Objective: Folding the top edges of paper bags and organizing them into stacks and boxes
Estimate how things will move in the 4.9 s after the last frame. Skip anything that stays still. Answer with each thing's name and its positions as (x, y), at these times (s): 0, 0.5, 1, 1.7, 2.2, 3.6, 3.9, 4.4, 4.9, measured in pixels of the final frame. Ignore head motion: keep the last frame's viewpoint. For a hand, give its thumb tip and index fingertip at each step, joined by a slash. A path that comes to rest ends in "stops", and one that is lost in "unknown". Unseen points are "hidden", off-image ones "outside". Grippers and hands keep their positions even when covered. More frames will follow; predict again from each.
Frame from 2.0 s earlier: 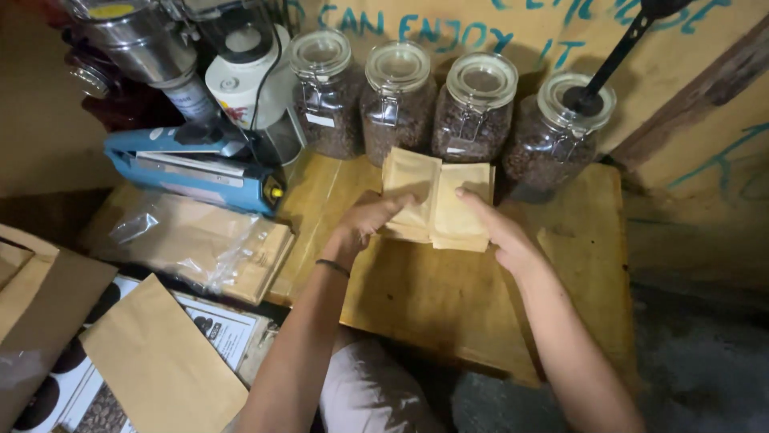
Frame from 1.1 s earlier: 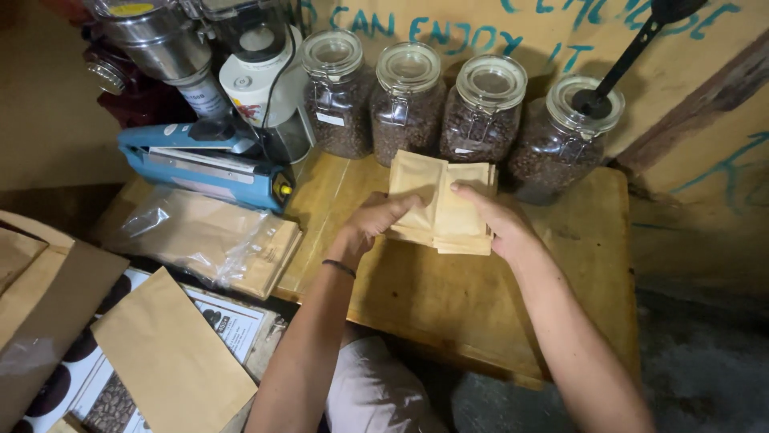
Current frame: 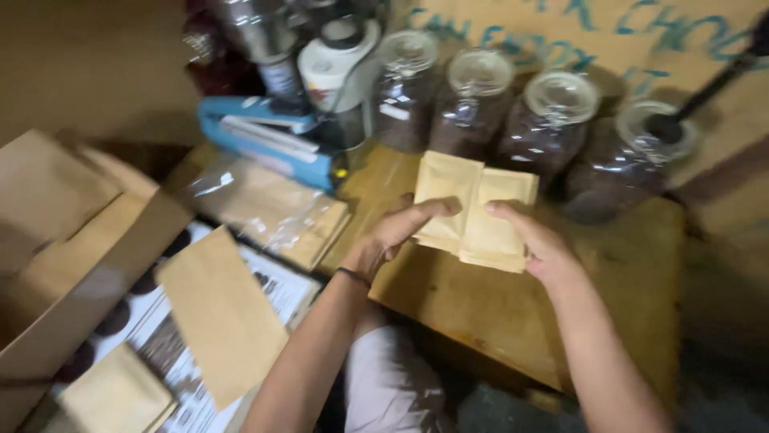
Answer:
stack of tan paper sachets: (446, 198) (256, 304) outside outside outside outside stops
stack of tan paper sachets: (499, 218) (362, 267) outside outside outside outside stops
small bundle of tan sachets: (117, 393) (117, 393) (117, 393) (117, 393) (117, 393) (111, 413) (138, 390) (133, 389) (188, 338)
left hand: (456, 205)/(427, 200) (270, 321)/(257, 285) outside outside outside outside outside outside outside
right hand: (474, 207)/(494, 206) (321, 283)/(338, 245) outside/(46, 420) outside outside outside/(96, 376) (104, 432)/(143, 359) (108, 416)/(132, 368) (170, 355)/(188, 304)

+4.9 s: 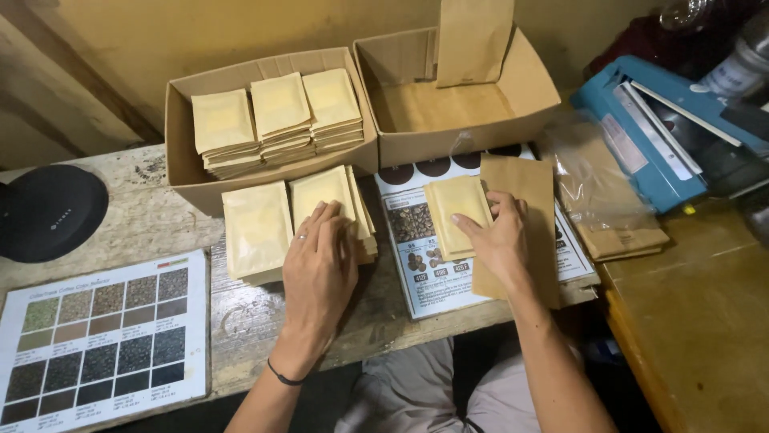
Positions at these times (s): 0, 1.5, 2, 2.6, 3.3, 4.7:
small bundle of tan sachets: (459, 218) (454, 217) (455, 218) (457, 218) (456, 219) (485, 237)
single tan paper sachet: hidden (332, 204) (335, 208) (381, 211) (456, 217) hidden
left hand: (355, 228)/(348, 223) (431, 227)/(429, 217) (368, 251)/(347, 213) (361, 238)/(377, 216) (439, 210)/(414, 194) (443, 223)/(434, 188)
right hand: (458, 220)/(490, 197) (447, 213)/(468, 203) (450, 211)/(470, 206) (463, 201)/(455, 215) (455, 202)/(483, 192) (498, 256)/(494, 224)

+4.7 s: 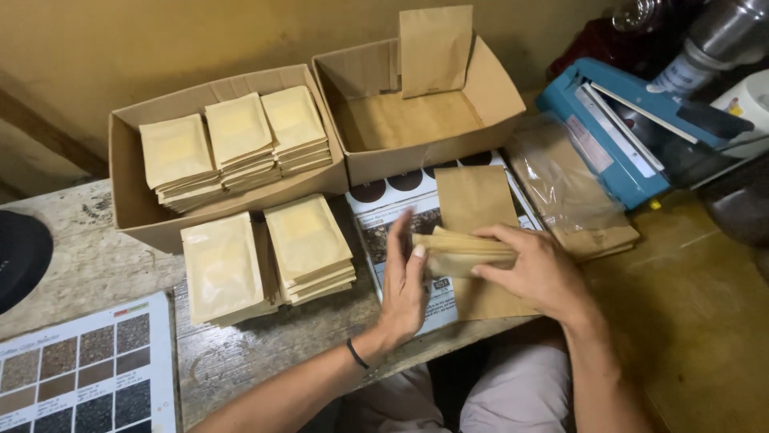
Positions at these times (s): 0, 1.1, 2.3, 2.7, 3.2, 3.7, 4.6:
small bundle of tan sachets: (464, 253) (485, 265) (490, 267) (489, 266) (487, 265) (486, 262) (479, 251)
left hand: (420, 244)/(407, 206) (475, 282)/(459, 249) (474, 282)/(477, 260) (473, 280)/(479, 261) (471, 278)/(477, 266) (475, 277)/(456, 217) (479, 262)/(474, 235)
right hand: (479, 271)/(471, 238) (478, 281)/(498, 256) (478, 286)/(495, 253) (479, 285)/(498, 254) (478, 285)/(497, 252) (481, 283)/(500, 254) (465, 272)/(468, 257)

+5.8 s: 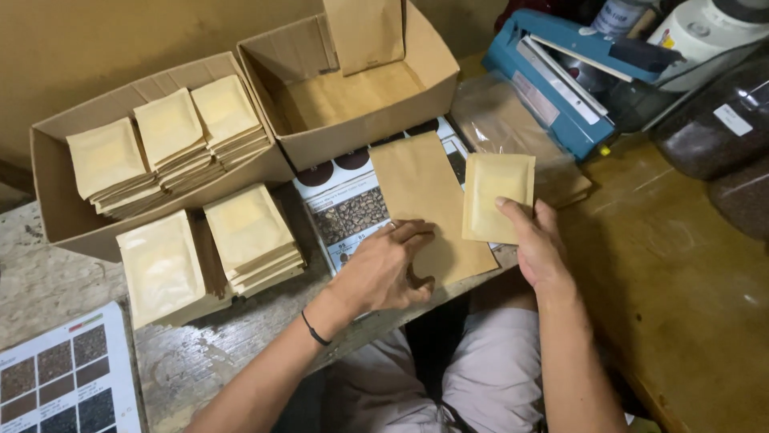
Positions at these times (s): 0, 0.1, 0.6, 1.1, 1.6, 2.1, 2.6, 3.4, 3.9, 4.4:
small bundle of tan sachets: (497, 198) (500, 199) (506, 199) (502, 234) (485, 310) (471, 305) (466, 294) (467, 289) (462, 278) (451, 275)
large brown paper pouch: (430, 207) (431, 208) (433, 209) (429, 207) (425, 203) (423, 207) (421, 203) (407, 190) (402, 192) (400, 191)
left hand: (431, 290)/(431, 240) (431, 289)/(434, 243) (423, 281)/(420, 270) (424, 276)/(423, 261) (425, 264)/(418, 259) (425, 271)/(420, 269) (420, 262)/(431, 247) (421, 242)/(421, 241) (413, 241)/(427, 226) (410, 225)/(413, 221)
right hand: (494, 197)/(514, 197) (492, 197)/(511, 196) (500, 196)/(521, 198) (506, 236)/(514, 228) (491, 316)/(494, 292) (473, 312)/(492, 280) (467, 303)/(478, 270) (472, 294)/(465, 269) (465, 283)/(464, 262) (456, 283)/(490, 241)

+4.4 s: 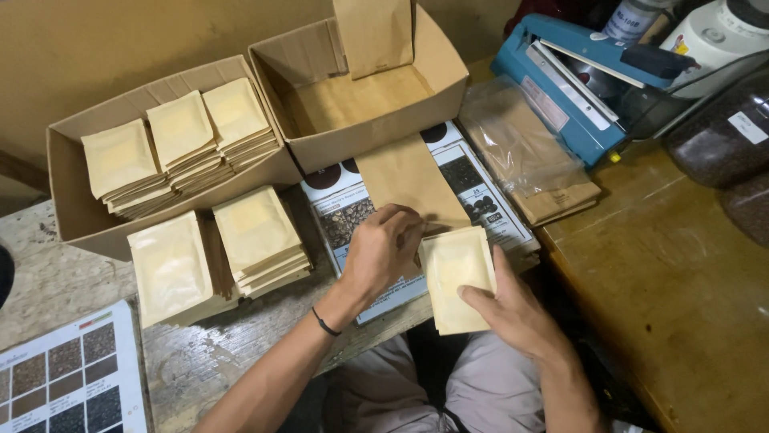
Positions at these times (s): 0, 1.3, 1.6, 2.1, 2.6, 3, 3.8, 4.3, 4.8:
small bundle of tan sachets: (459, 280) (455, 275) (459, 269) (457, 275) (449, 261) (436, 251) (423, 262) stops
left hand: (418, 229)/(421, 225) (430, 239)/(431, 242) (396, 211)/(374, 188) (392, 210)/(397, 218) (414, 216)/(415, 233) (422, 220)/(413, 229) (390, 247)/(385, 246) (396, 249)/(395, 243) (392, 247)/(386, 247)
right hand: (464, 288)/(499, 247) (449, 279)/(483, 218) (475, 279)/(484, 239) (465, 278)/(492, 222) (458, 253)/(486, 223) (449, 248)/(476, 220) (444, 275)/(462, 257) (444, 253)/(457, 249) (429, 299)/(430, 262)

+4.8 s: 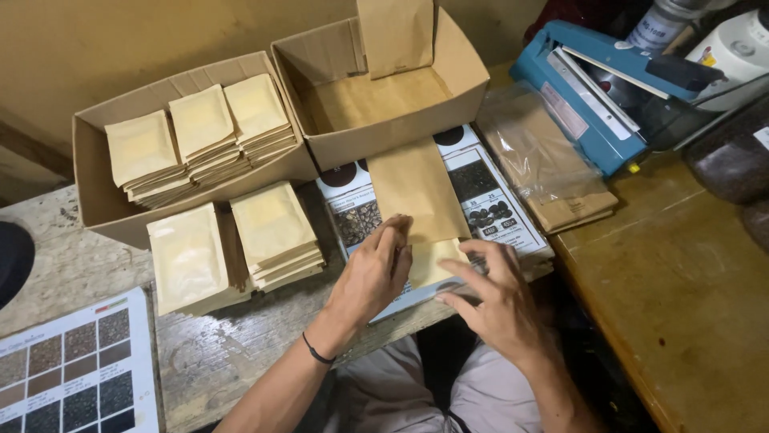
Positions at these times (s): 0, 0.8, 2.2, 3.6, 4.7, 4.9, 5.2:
large brown paper pouch: (416, 200) (415, 198) (415, 197) (434, 238) (440, 245) (442, 248) (456, 223)
left hand: (408, 247)/(401, 246) (413, 246)/(404, 250) (414, 245)/(407, 248) (430, 334)/(418, 277) (431, 338)/(427, 291) (419, 314)/(429, 287) (419, 267)/(433, 264)
right hand: (441, 300)/(444, 263) (431, 257)/(427, 259) (439, 240)/(437, 245) (470, 311)/(484, 267) (491, 302)/(485, 295) (497, 302)/(487, 293) (527, 245)/(513, 246)

